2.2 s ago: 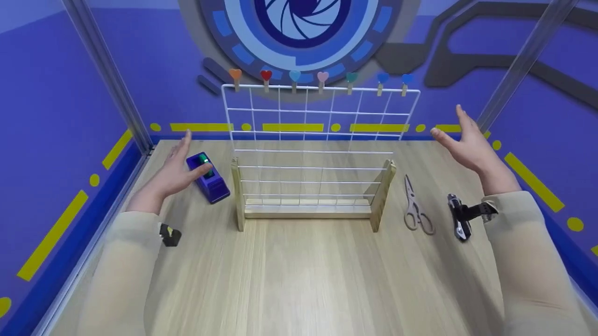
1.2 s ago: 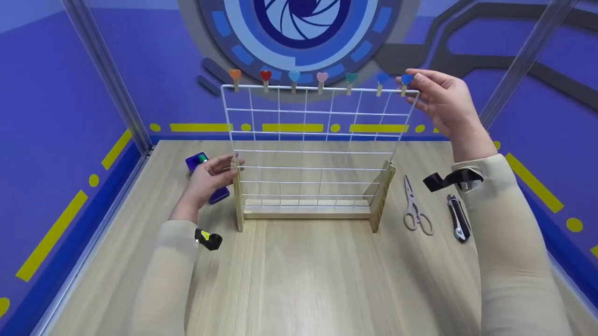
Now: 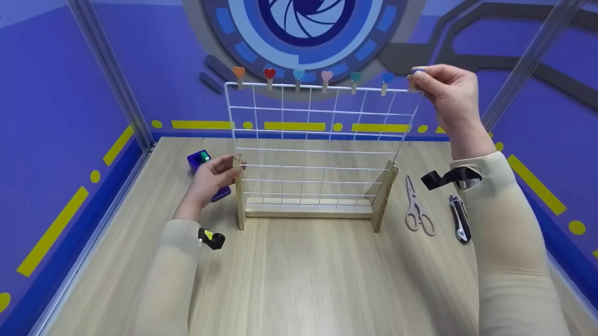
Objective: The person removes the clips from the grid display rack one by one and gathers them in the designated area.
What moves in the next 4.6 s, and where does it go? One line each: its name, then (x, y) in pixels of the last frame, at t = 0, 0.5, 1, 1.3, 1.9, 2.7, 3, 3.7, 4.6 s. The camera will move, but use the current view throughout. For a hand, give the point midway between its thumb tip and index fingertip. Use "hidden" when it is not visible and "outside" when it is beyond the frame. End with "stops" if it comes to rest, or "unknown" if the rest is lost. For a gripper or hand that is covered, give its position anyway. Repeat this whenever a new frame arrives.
blue heart clip: (413, 81) (433, 81) (394, 147) (361, 185) (330, 227) (320, 243) stops
right hand: (415, 77) (433, 82) (396, 147) (365, 184) (331, 228) (322, 244) (322, 243) (327, 239) (359, 184)

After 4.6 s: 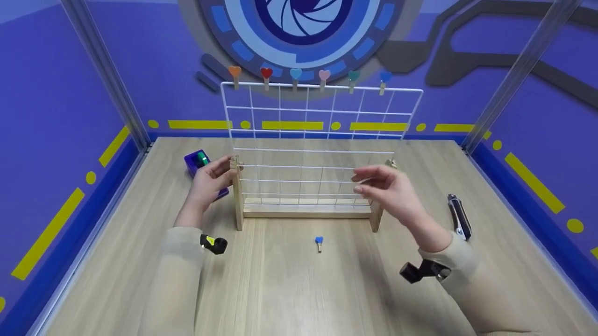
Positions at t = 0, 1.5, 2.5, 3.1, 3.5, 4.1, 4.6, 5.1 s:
blue heart clip: (384, 82) (384, 82) (392, 74) (386, 119) (371, 157) (348, 204) (336, 229) (331, 241)
right hand: (358, 184) (384, 83) (396, 73) (392, 114) (373, 159) (349, 205) (336, 231) (331, 241)

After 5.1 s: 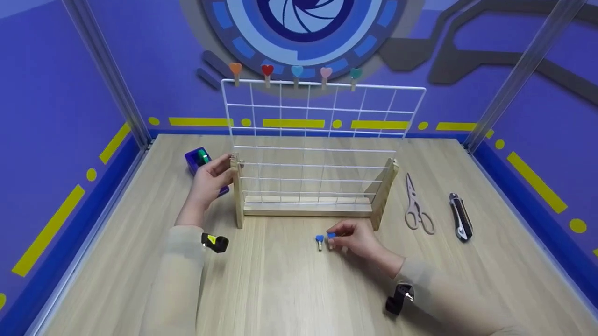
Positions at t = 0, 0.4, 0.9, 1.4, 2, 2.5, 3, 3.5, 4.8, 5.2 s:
right hand: (331, 239) (330, 240) (330, 240) (337, 230) (345, 201) (370, 139) (374, 65) (356, 75) (362, 74) (367, 77)

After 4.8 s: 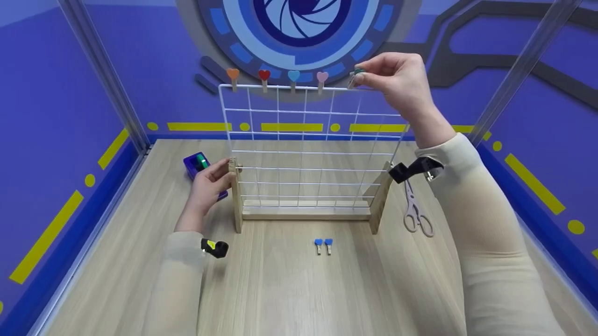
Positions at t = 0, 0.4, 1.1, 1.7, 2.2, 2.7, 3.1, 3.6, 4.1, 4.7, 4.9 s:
green heart clip: (355, 77) (362, 81) (362, 130) (356, 182) (349, 211) (343, 235) (338, 244) stops
right hand: (359, 78) (363, 81) (363, 130) (357, 182) (349, 211) (344, 236) (341, 245) (339, 246) (340, 245) (344, 226) (344, 213)

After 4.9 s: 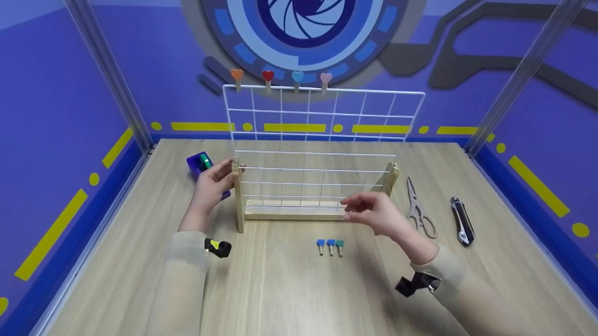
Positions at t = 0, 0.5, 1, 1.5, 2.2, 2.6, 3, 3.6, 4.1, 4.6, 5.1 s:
pink heart clip: (325, 82) (325, 82) (325, 82) (325, 82) (325, 82) (325, 81) (326, 82) (330, 77) (343, 100) (348, 152) (350, 187)
right hand: (346, 213) (354, 166) (353, 106) (340, 65) (325, 79) (325, 85) (326, 86) (332, 79) (345, 98) (352, 151) (353, 188)

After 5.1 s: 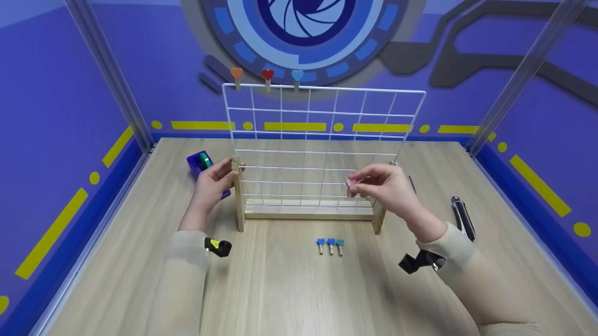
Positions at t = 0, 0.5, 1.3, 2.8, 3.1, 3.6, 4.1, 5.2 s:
pink heart clip: (350, 187) (350, 212) (350, 245) stops
right hand: (353, 187) (351, 212) (351, 244) (348, 219) (342, 196) (333, 147) (315, 83) (299, 82)

